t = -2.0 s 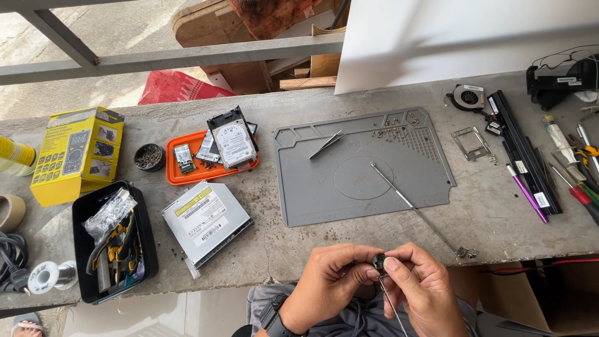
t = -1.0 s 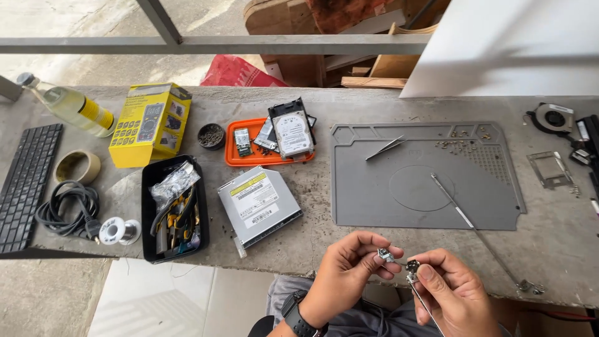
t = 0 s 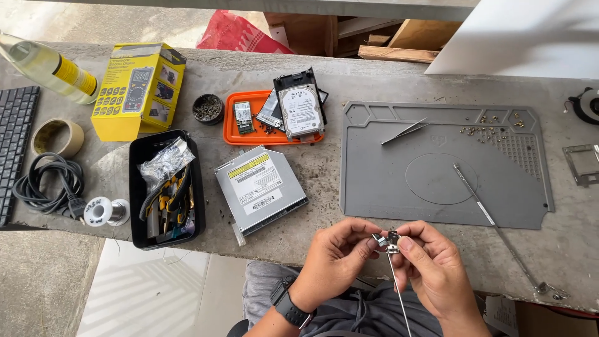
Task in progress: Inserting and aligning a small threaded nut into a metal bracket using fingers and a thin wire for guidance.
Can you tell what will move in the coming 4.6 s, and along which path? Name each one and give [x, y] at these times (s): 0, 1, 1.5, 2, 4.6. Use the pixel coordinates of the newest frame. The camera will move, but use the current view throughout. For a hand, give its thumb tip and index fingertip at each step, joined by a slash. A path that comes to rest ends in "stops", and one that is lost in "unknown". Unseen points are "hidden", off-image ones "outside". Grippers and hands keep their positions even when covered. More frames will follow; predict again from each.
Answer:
long metal hinge bracket: [399, 292] [406, 298] [422, 264] [413, 224] [413, 224]
small metal hinge piece: [380, 241] [375, 232] [372, 232] [373, 230] hidden
left hand: [375, 242]/[380, 236] [371, 236]/[380, 225] [378, 250]/[376, 226] [382, 247]/[378, 235] [382, 225]/[381, 224]
right hand: [403, 241]/[394, 239] [403, 237]/[391, 235] [444, 189]/[436, 186] [444, 230]/[436, 217] outside/[597, 196]

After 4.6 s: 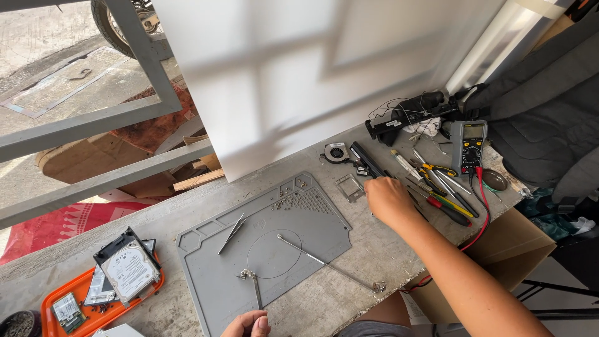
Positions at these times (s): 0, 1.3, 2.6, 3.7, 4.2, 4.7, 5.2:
left hand: [264, 317]/[267, 314] [262, 323]/[266, 321] [257, 327]/[260, 324] [265, 321]/[269, 319] stops
right hand: [381, 193]/[372, 203] [271, 226]/[273, 228] [122, 285]/[117, 288] [312, 188]/[306, 182] [324, 186]/[299, 176] [319, 185]/[304, 177] [324, 194]/[304, 181]

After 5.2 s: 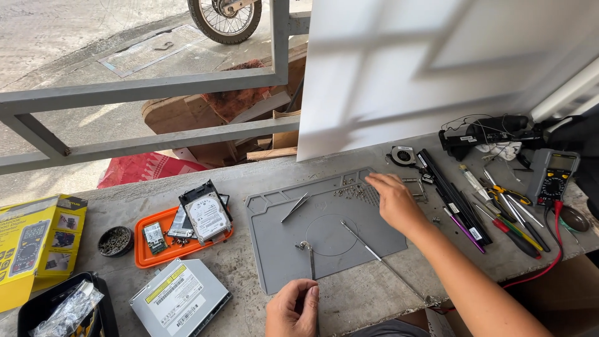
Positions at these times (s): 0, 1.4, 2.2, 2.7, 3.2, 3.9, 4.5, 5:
bunch of small screws: [351, 191] hidden [339, 194] [347, 195] [355, 197] stops
right hand: [383, 193]/[366, 177] [369, 206]/[342, 191] [363, 200]/[332, 182] [365, 206]/[338, 195] [390, 201]/[375, 190] [373, 211]/[374, 216] [368, 198]/[358, 195] [368, 196]/[351, 191]

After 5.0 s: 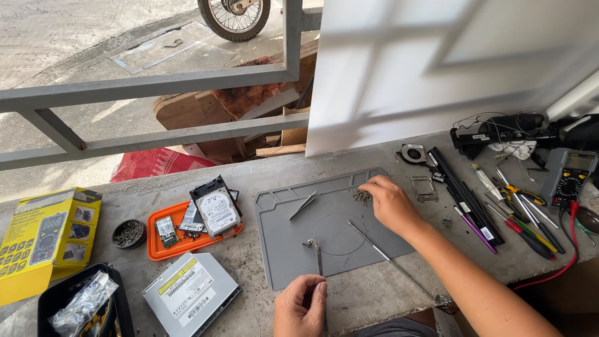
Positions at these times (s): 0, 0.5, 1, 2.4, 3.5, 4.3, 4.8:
left hand: [322, 286]/[326, 287] [322, 285]/[326, 287] [321, 286]/[326, 287] [322, 286]/[327, 288] [326, 286]/[328, 287] [274, 291]/[279, 293] [278, 298]/[280, 296]
right hand: [376, 193]/[359, 188] [369, 207]/[355, 196] [360, 199]/[354, 197] [367, 212]/[355, 204] [376, 207]/[371, 209] [376, 199]/[375, 200] [311, 206]/[306, 205]

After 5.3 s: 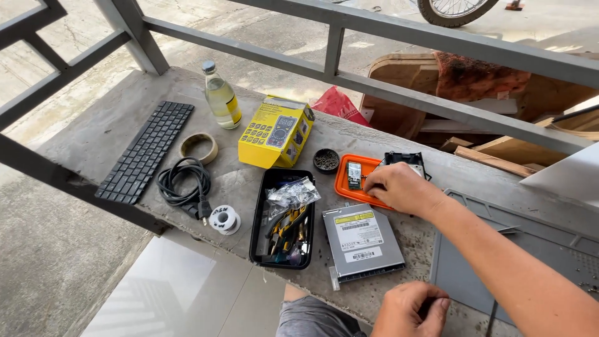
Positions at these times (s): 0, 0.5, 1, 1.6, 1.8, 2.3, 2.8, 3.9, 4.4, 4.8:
bunch of small screws: hidden [590, 285] [590, 285] [590, 285] [590, 285] [584, 284] [592, 295] [577, 288] [591, 295] outside
right hand: [372, 190]/[365, 193] [379, 185]/[370, 189] [595, 261]/[580, 255] outside outside/[592, 275] outside/[590, 279] outside/[590, 287] outside/[575, 284] [579, 296]/[576, 289] outside

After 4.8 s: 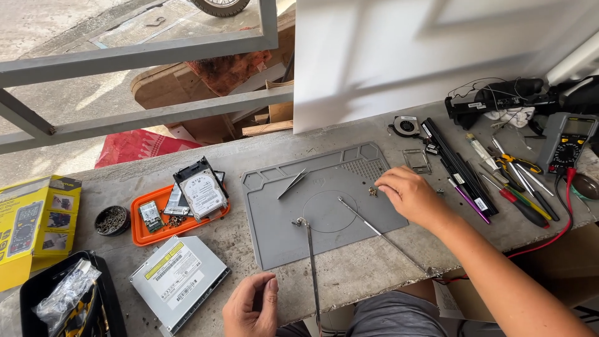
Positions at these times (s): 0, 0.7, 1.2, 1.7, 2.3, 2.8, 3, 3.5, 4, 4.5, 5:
bunch of small screws: [373, 191] [367, 192] [366, 190] [343, 173] [175, 219] stops
right hand: [382, 187]/[377, 186] [392, 202]/[366, 190] [384, 196]/[381, 202] [340, 181]/[338, 183] [175, 217]/[174, 222] [175, 216]/[176, 223] [173, 218]/[176, 223] [372, 169]/[369, 168] [382, 195]/[379, 192] [380, 192]/[385, 195] [220, 213]/[227, 210]

